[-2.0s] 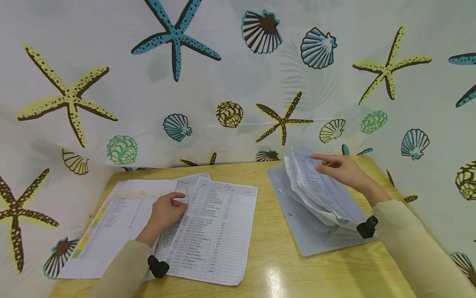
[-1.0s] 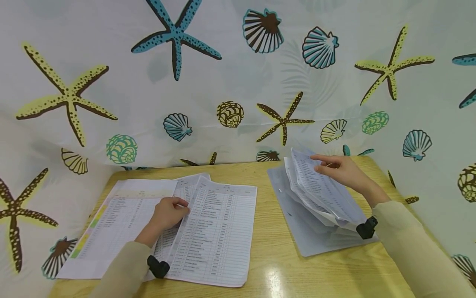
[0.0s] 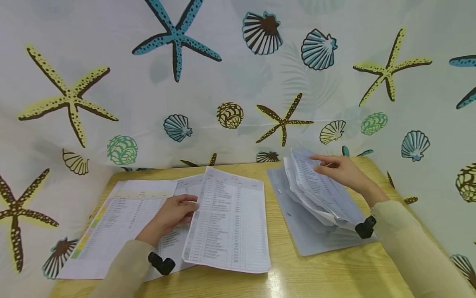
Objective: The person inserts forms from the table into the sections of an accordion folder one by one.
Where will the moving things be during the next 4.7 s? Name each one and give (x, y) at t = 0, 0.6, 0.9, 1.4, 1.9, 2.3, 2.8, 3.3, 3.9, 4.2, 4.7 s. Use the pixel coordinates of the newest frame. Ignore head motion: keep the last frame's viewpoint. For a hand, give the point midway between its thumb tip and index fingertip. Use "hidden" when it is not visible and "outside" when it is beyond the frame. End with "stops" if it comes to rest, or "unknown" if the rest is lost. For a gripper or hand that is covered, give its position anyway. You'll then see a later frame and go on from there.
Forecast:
white form with dense printed table: (230, 220) (239, 216) (244, 216) (255, 210) (260, 203) (265, 199) (274, 200) (281, 202) (280, 201) (275, 201) (275, 196)
left hand: (191, 196) (200, 192) (205, 192) (212, 189) (216, 188) (219, 186) (225, 186) (231, 188) (230, 185) (227, 183) (227, 179)

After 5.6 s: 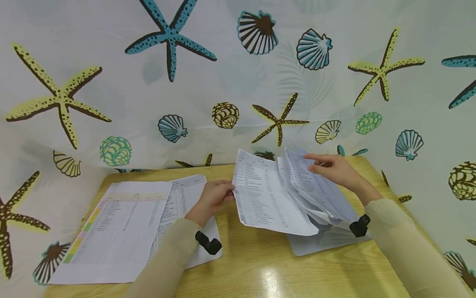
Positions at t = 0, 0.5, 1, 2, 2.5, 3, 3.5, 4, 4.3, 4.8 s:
white form with dense printed table: (271, 196) (280, 195) (288, 200) (290, 198) (297, 203) (299, 206) (301, 207) (302, 208) stops
left hand: (224, 181) (232, 182) (238, 183) (240, 185) (248, 188) (254, 188) (257, 189) (260, 188) stops

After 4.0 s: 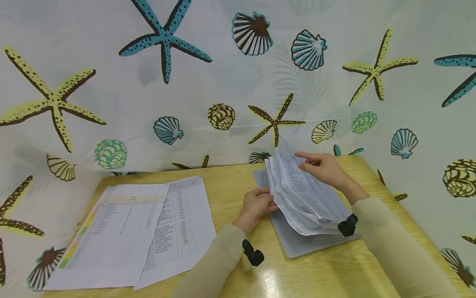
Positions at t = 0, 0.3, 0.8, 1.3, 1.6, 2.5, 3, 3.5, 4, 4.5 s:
white form with colored stripe: (107, 233) (107, 233) (107, 233) (107, 233) (107, 233) (107, 233) (107, 233) (107, 233) (114, 234) (120, 234)
left hand: (257, 189) (259, 189) (259, 189) (257, 188) (247, 185) (191, 186) (154, 187) (100, 197) (83, 202) (86, 208)

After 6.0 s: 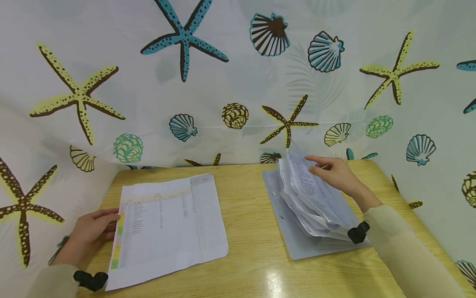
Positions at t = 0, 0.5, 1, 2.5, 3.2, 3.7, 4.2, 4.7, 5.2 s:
white form with colored stripe: (155, 230) (157, 229) (164, 223) (218, 219) (233, 219) (241, 213) (248, 211) (258, 208) (268, 211)
left hand: (119, 205) (124, 206) (136, 202) (187, 195) (200, 193) (207, 191) (212, 192) (217, 193) (224, 194)

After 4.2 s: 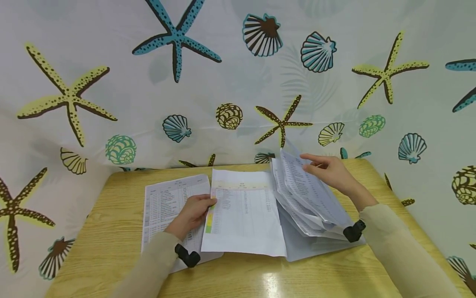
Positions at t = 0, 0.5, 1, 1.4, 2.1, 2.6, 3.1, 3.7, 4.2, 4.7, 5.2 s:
white form with colored stripe: (242, 212) (253, 209) (263, 212) (263, 214) (269, 210) (274, 210) (273, 212) (279, 214) (282, 216) (282, 213) (285, 216)
left hand: (207, 193) (212, 194) (219, 195) (220, 196) (227, 190) (232, 188) (229, 187) (238, 188) (245, 187) (245, 189) (249, 194)

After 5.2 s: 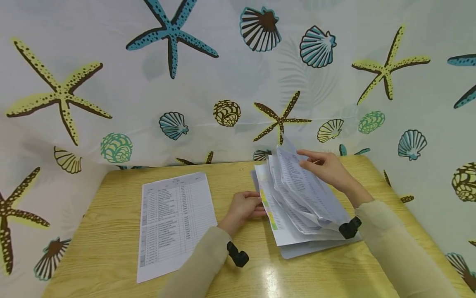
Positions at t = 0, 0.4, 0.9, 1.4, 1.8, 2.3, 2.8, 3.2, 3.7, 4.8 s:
white form with colored stripe: (284, 214) (287, 219) (286, 218) (286, 219) (291, 224) stops
left hand: (247, 192) (251, 194) (250, 195) (251, 195) (257, 196) (259, 196) (250, 193) (229, 192) (199, 190) (141, 199)

